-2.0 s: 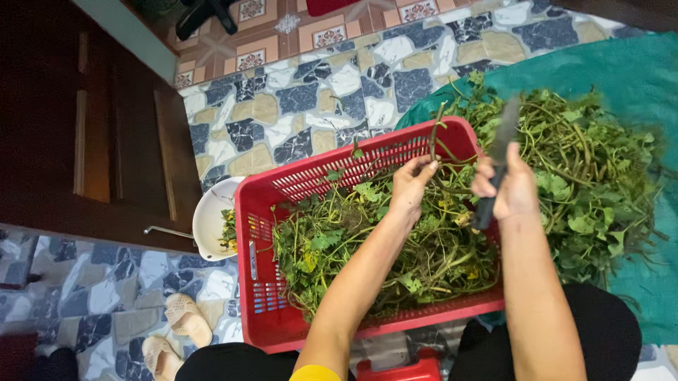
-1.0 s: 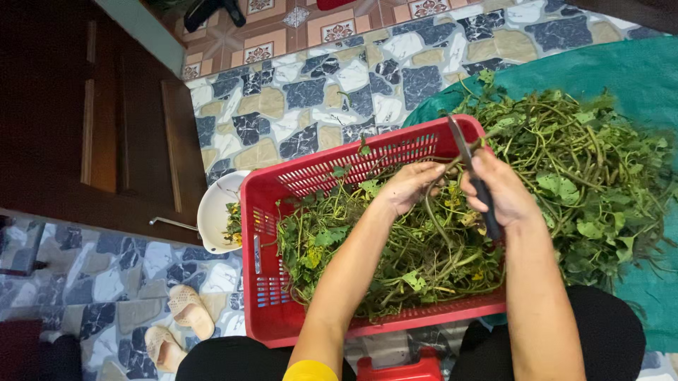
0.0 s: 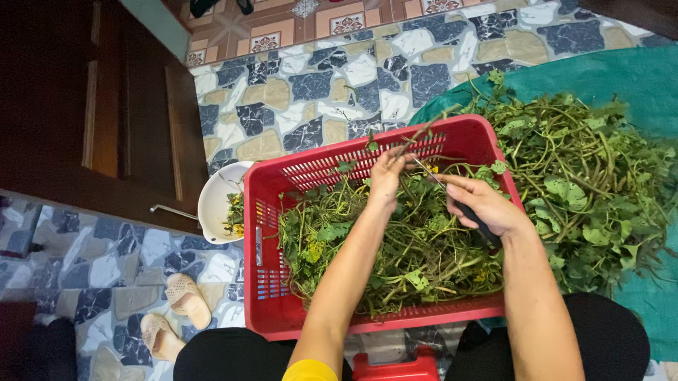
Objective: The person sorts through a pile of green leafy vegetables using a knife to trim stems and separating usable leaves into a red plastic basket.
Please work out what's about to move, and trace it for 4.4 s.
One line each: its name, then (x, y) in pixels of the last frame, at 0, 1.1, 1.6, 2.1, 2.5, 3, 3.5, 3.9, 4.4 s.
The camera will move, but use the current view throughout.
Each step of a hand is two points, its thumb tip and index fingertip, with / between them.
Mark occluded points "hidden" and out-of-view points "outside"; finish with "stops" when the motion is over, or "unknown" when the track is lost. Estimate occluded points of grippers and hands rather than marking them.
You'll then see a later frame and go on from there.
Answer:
black-handled kitchen knife: (453, 199) (518, 165) (527, 178) (511, 166) (498, 175) (512, 179) (504, 164) (460, 175) (530, 150)
long green vine stem: (415, 138) (483, 177) (489, 161) hidden hidden hidden hidden hidden hidden
leafy vine sprig: hidden hidden hidden (473, 181) (470, 185) (487, 108) (469, 144) (475, 145) (486, 175)
left hand: (403, 159)/(405, 149) (461, 186)/(463, 187) (452, 173)/(446, 156) (449, 202)/(445, 194) (454, 180)/(452, 167) (449, 116)/(449, 111) (433, 147)/(433, 142) (429, 147)/(431, 148) (463, 167)/(470, 149)
right hand: (449, 188)/(433, 180) (520, 147)/(515, 145) (528, 144)/(523, 137) (511, 153)/(508, 141) (498, 165)/(492, 152) (509, 150)/(519, 114) (500, 155)/(493, 140) (460, 180)/(455, 168) (556, 142)/(513, 134)

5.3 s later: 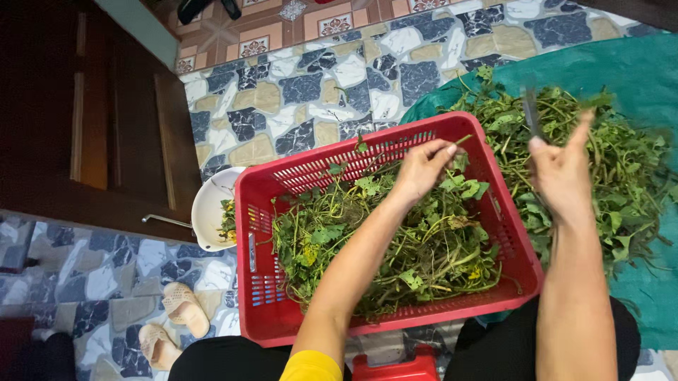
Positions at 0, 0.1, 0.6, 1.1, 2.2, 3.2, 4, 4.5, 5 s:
black-handled kitchen knife: (536, 138) (508, 189) (555, 174) (466, 159) (514, 162) (512, 138) (446, 179) (474, 171) (508, 156)
leafy vine sprig: (460, 169) (459, 170) (459, 182) (464, 153) hidden hidden hidden hidden hidden
forked green vine stem: hidden hidden hidden hidden (434, 156) (481, 171) (424, 145) (465, 156) (469, 162)
left hand: (456, 151)/(463, 155) (456, 150)/(463, 148) (419, 166)/(417, 165) (448, 153)/(456, 145) (423, 163)/(426, 165) (454, 180)/(456, 190) (424, 163)/(432, 172) (389, 154)/(387, 155) (445, 180)/(447, 172)
right hand: (534, 145)/(589, 117) (495, 159)/(498, 129) (571, 131)/(564, 131) (471, 168)/(475, 143) (505, 153)/(524, 112) (511, 137)/(514, 136) (453, 188)/(444, 158) (471, 159)/(463, 154) (510, 142)/(498, 147)

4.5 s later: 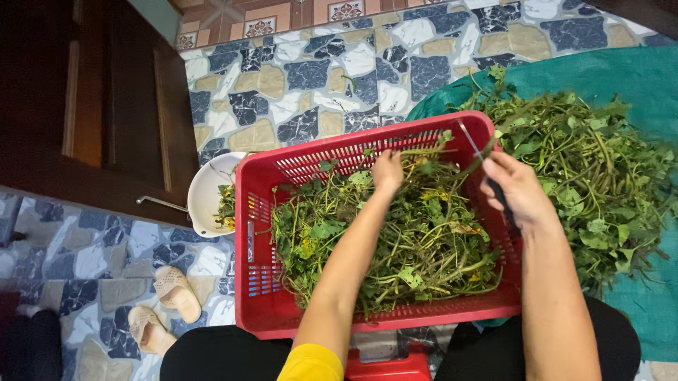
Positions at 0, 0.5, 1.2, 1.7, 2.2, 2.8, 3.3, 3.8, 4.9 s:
black-handled kitchen knife: (487, 175) (524, 162) (491, 162) (553, 146) (565, 151) (475, 159) (476, 168) (480, 156) (505, 146)
branching green vine stem: (424, 152) (434, 159) (472, 166) (499, 155) (462, 179) (460, 172) (470, 195) (472, 184) (442, 157)
left hand: (398, 152)/(396, 152) (455, 182)/(457, 174) (448, 171)/(455, 169) (462, 179)/(464, 176) (428, 176)/(436, 181) (437, 180)/(442, 176) (447, 170)/(453, 163) (463, 172)/(466, 174) (398, 146)/(397, 139)
right hand: (485, 163)/(476, 157) (528, 148)/(514, 152) (495, 169)/(506, 154) (561, 132)/(559, 142) (570, 144)/(607, 130) (478, 167)/(480, 161) (487, 176)/(482, 144) (484, 165)/(493, 155) (501, 161)/(503, 141)

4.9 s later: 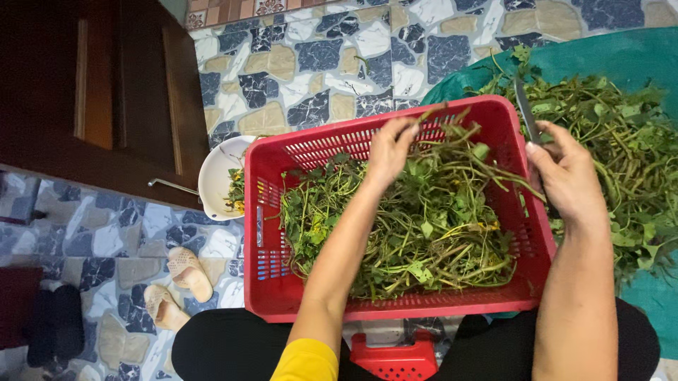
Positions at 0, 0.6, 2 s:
black-handled kitchen knife: (532, 132) (547, 147) (511, 149)
branching green vine stem: (461, 143) (468, 119) (474, 105)
left hand: (415, 130)/(414, 122) (398, 113)/(405, 107) (400, 110)/(407, 102)
right hand: (527, 149)/(530, 127) (548, 145)/(537, 125) (507, 177)/(508, 150)

